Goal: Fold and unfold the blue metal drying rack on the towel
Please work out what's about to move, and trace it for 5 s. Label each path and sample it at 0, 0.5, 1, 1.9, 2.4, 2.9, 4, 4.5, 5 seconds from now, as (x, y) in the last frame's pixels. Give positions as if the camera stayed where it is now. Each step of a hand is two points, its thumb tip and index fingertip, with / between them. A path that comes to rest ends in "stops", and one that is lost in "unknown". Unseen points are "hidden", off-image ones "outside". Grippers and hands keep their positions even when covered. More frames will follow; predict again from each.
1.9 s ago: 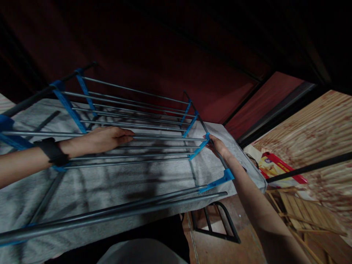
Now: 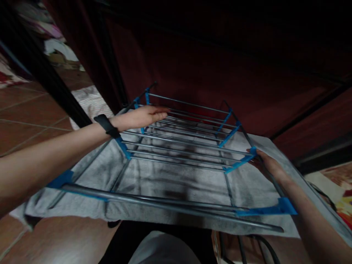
metal rack with blue connectors: (181, 153) (182, 157) (176, 155) (175, 148) (175, 149) (174, 149) (191, 155) (190, 159) (191, 160)
left hand: (167, 116)/(168, 113) (78, 118)/(78, 112) (107, 206)/(122, 190) (179, 196)/(201, 189) (175, 198)/(200, 192) (178, 197)/(200, 190) (193, 213)/(196, 202) (29, 156)/(69, 159) (60, 155)/(94, 166)
right hand: (253, 150)/(249, 150) (269, 151)/(265, 155) (325, 225)/(324, 215) (273, 215)/(276, 202) (272, 213)/(280, 200) (271, 213)/(279, 200) (241, 221)/(231, 207) unknown

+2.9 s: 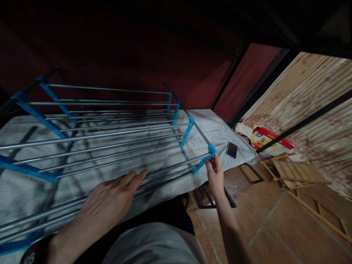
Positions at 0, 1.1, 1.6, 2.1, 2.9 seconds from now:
metal rack with blue connectors: (121, 147) (144, 146) (139, 149) (141, 150) (145, 150)
left hand: (123, 189)/(148, 172) (138, 194)/(141, 183) unknown
right hand: (207, 162)/(212, 151) (187, 178)/(179, 172) unknown

